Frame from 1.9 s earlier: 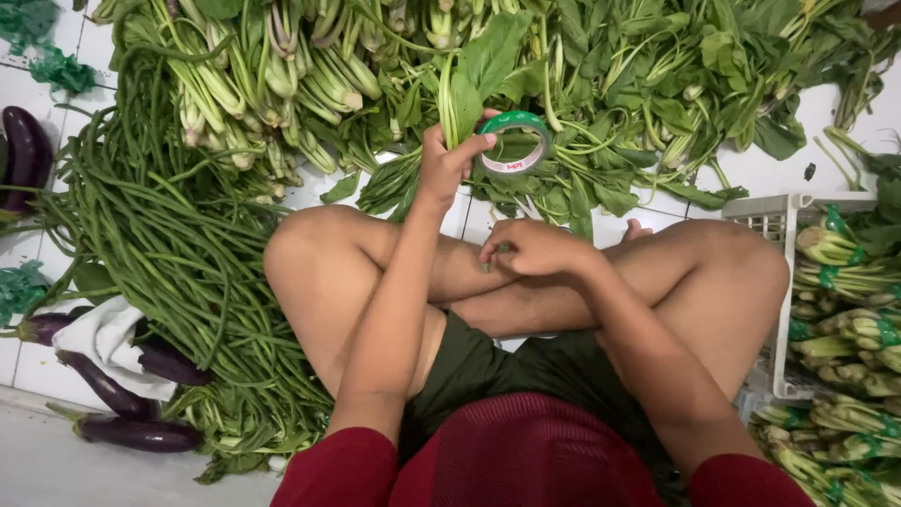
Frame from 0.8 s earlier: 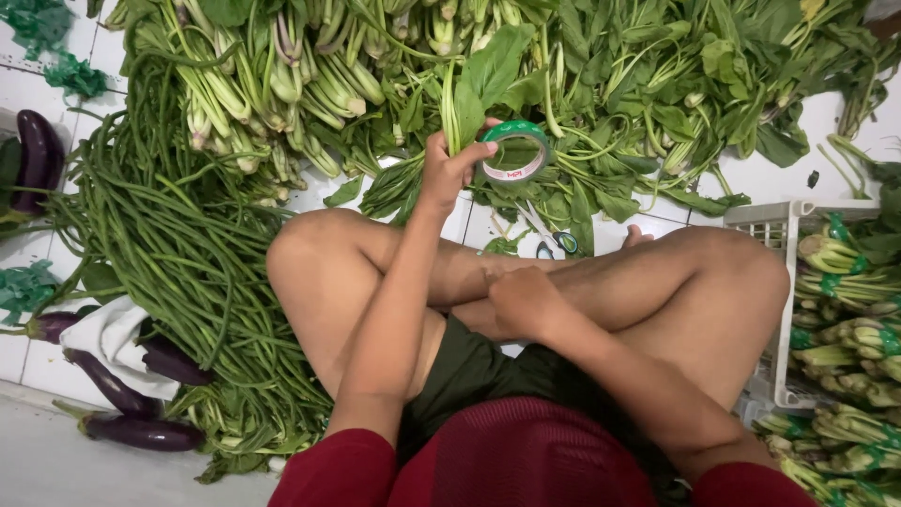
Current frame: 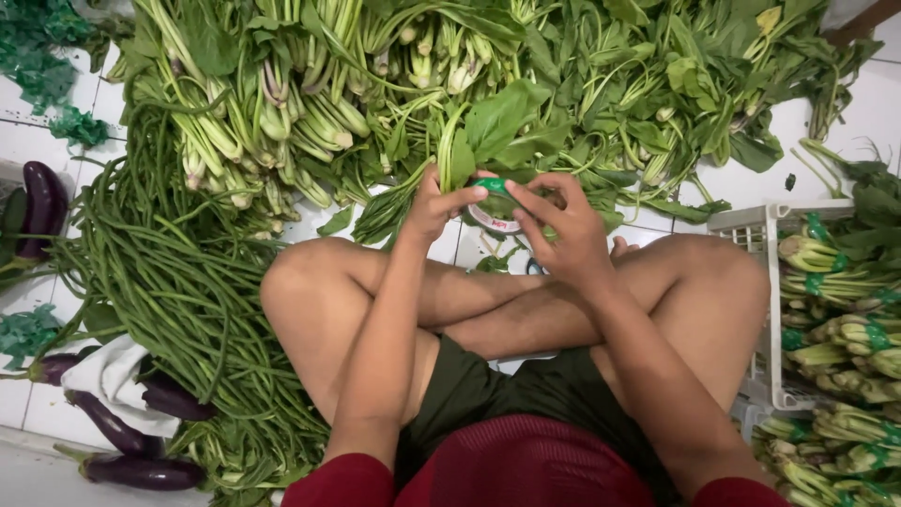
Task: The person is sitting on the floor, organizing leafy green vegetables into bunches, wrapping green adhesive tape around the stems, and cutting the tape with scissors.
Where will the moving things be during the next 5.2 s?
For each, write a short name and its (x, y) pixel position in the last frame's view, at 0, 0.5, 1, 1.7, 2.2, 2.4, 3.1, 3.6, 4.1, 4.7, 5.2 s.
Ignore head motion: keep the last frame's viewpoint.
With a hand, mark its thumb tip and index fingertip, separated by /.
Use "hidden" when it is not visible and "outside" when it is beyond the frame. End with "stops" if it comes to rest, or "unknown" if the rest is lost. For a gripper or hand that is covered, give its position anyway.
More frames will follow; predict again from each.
small bunch of leafy greens: (467, 149) (445, 133) (446, 130) (458, 140) (458, 138) (458, 138) (471, 147) (469, 148) (474, 147) (487, 155) (481, 152)
green tape roll: (496, 204) (480, 197) (480, 204) (492, 210) (489, 211) (490, 212) (500, 220) (498, 220) (512, 196) (528, 179) (539, 190)
left hand: (486, 194)/(487, 176) (449, 168)/(459, 165) (448, 169)/(463, 172) (473, 180)/(478, 177) (471, 180)/(485, 177) (475, 180)/(487, 178) (496, 185)/(489, 185) (496, 188)/(485, 192) (501, 195)/(493, 185) (517, 225)/(508, 199) (513, 208)/(500, 185)
right hand: (516, 207)/(507, 184) (514, 218)/(514, 202) (502, 235)/(503, 207) (504, 227)/(507, 213) (500, 234)/(512, 224) (498, 235)/(512, 225) (502, 226)/(516, 215) (500, 230)/(520, 235) (530, 193)/(530, 182) (532, 202)/(549, 184) (527, 199)/(551, 191)

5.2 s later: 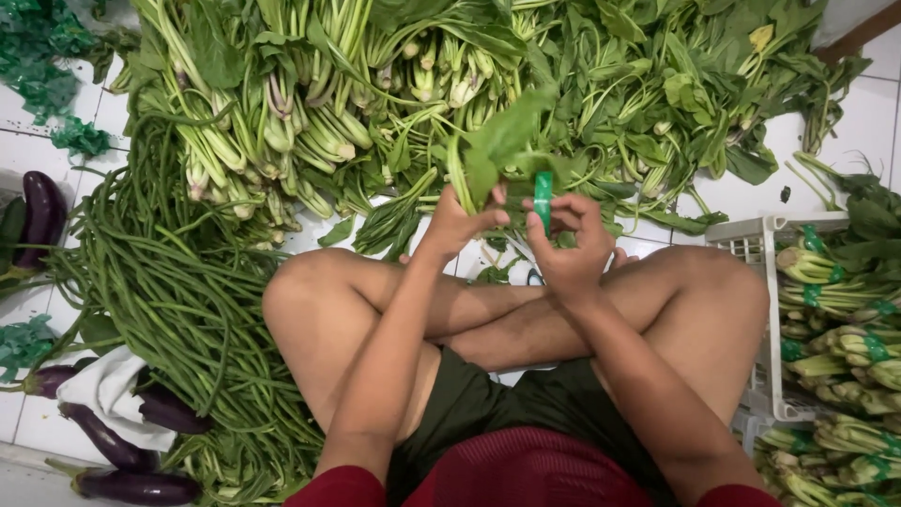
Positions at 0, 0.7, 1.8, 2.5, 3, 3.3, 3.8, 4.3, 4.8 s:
small bunch of leafy greens: (484, 163) (465, 153) (464, 157) (464, 157) (461, 158) (464, 159) (475, 172) (453, 160) (451, 155)
green tape roll: (542, 201) (494, 238) (492, 242) (497, 238) (494, 234) (495, 232) (489, 244) (498, 227) (499, 233)
left hand: (516, 219)/(503, 196) (497, 178)/(500, 193) (513, 198)/(485, 208) (511, 191)/(483, 205) (508, 183)/(485, 199) (506, 178)/(492, 196) (508, 183)/(496, 203) (484, 163)/(488, 181) (482, 163)/(482, 209)
right hand: (530, 211)/(554, 203) (485, 262)/(509, 246) (483, 255)/(505, 233) (483, 249)/(500, 226) (482, 247)/(500, 213) (483, 246)/(497, 212) (499, 248)/(485, 253) (512, 232)/(523, 233) (503, 238)/(530, 238)

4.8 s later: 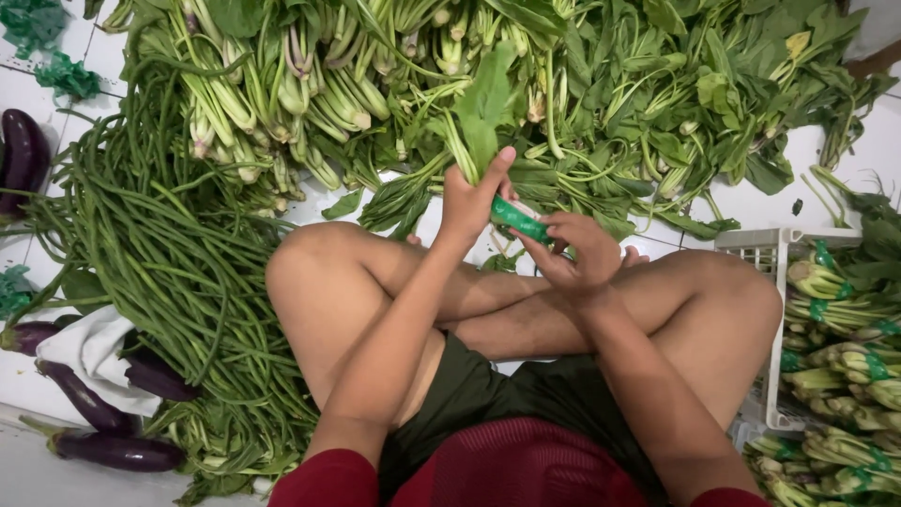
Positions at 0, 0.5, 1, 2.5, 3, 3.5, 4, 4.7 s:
green tape roll: (520, 220) (513, 225) (516, 228) (485, 228) (488, 231) (489, 228) (493, 229) (490, 215)
left hand: (511, 145)/(504, 194) (505, 142)/(501, 198) (514, 142)/(503, 196) (494, 148)/(484, 192) (498, 153)/(488, 194) (500, 153)/(489, 192) (498, 155)/(488, 193) (489, 146)/(479, 178)
right hand: (523, 226)/(552, 228) (509, 231)/(533, 225) (517, 228)/(532, 230) (504, 230)/(503, 224) (509, 226)/(508, 218) (509, 229)/(506, 220) (511, 225)/(514, 219) (525, 245)/(528, 248)

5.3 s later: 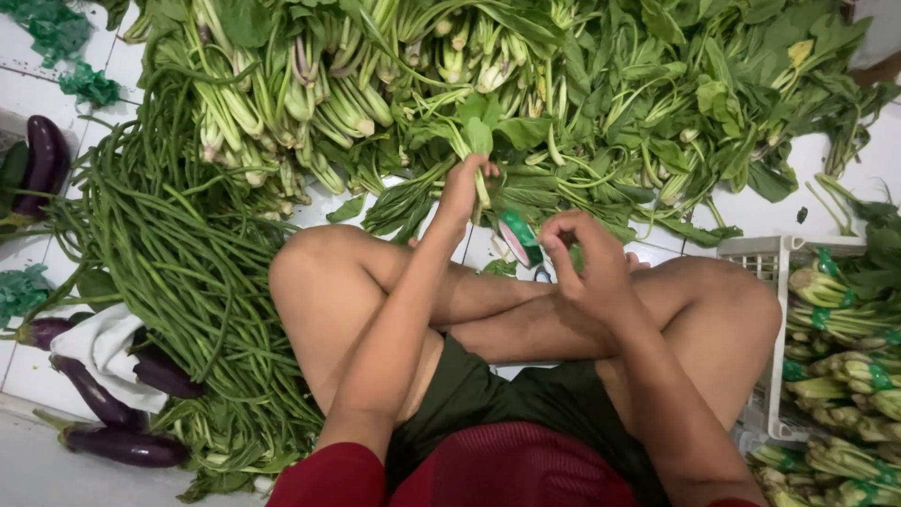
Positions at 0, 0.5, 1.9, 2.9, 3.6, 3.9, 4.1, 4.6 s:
small bunch of leafy greens: (479, 142) (501, 158) (511, 177) (476, 164) (464, 162) stops
green tape roll: (518, 239) (528, 245) (545, 227) (513, 204) (511, 215) (505, 208) (517, 209) (515, 206)
left hand: (485, 156)/(489, 175) (542, 179)/(538, 169) (558, 214)/(557, 188) (532, 187)/(521, 166) (516, 174)/(500, 159) (515, 174)/(501, 165) (520, 170)/(506, 161) (516, 177)/(503, 167)
right hand: (547, 235)/(548, 236) (545, 241)/(545, 237) (582, 186)/(576, 188) (575, 212)/(566, 205) (505, 234)/(511, 237) (506, 221)/(501, 212) (513, 210)/(510, 214) (514, 217)/(511, 215)

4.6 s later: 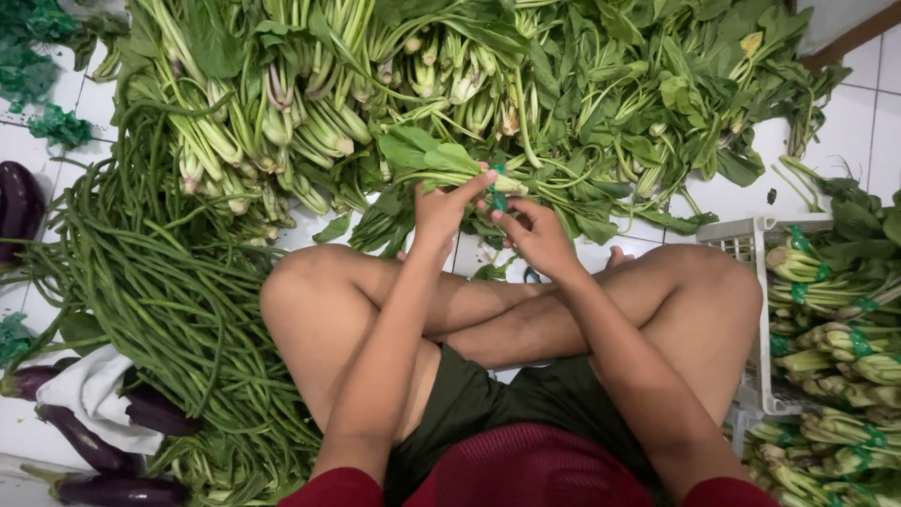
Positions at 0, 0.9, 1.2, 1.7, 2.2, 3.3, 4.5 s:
small bunch of leafy greens: (448, 166) (475, 177) (479, 181) (479, 186) (477, 189) (464, 174) (500, 163)
green tape roll: (497, 207) (505, 228) (512, 209) (531, 176) (547, 158) (480, 236) (508, 206)
left hand: (494, 178)/(481, 169) (516, 201)/(503, 190) (515, 198)/(497, 197) (516, 203)/(501, 197) (511, 210)/(497, 204) (490, 185)/(482, 177) (520, 201)/(510, 187)
right hand: (496, 217)/(494, 215) (520, 210)/(513, 201) (526, 178)/(522, 189) (540, 163)/(533, 173) (540, 164)/(537, 165) (531, 219)/(522, 219) (529, 185)/(519, 191)

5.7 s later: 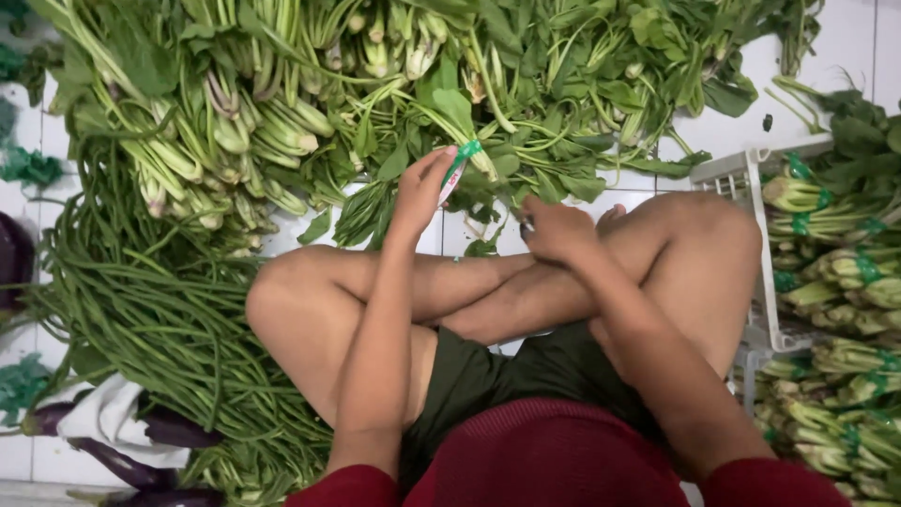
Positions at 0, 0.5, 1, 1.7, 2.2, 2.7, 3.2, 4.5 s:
small bunch of leafy greens: (453, 121) (453, 125) (454, 124) (461, 128) (461, 143) (461, 143) (465, 148) outside
green tape roll: (452, 177) (450, 179) (452, 181) (453, 185) (441, 176) (436, 213) (432, 244) (432, 244)
scissors: (524, 221) (527, 222) (506, 208) (504, 205) (523, 189) (543, 179) (550, 184) (550, 184)
left hand: (454, 154)/(454, 153) (447, 155)/(448, 154) (447, 157)/(451, 154) (454, 163)/(461, 153) (438, 166)/(454, 156) (462, 215)/(443, 205) (457, 190)/(460, 194) (857, 333)/(872, 294)
right hand: (529, 232)/(531, 216) (532, 228)/(526, 227) (510, 214)/(511, 213) (508, 213)/(504, 201) (532, 215)/(527, 189) (547, 193)/(561, 202) (476, 200)/(494, 181) outside

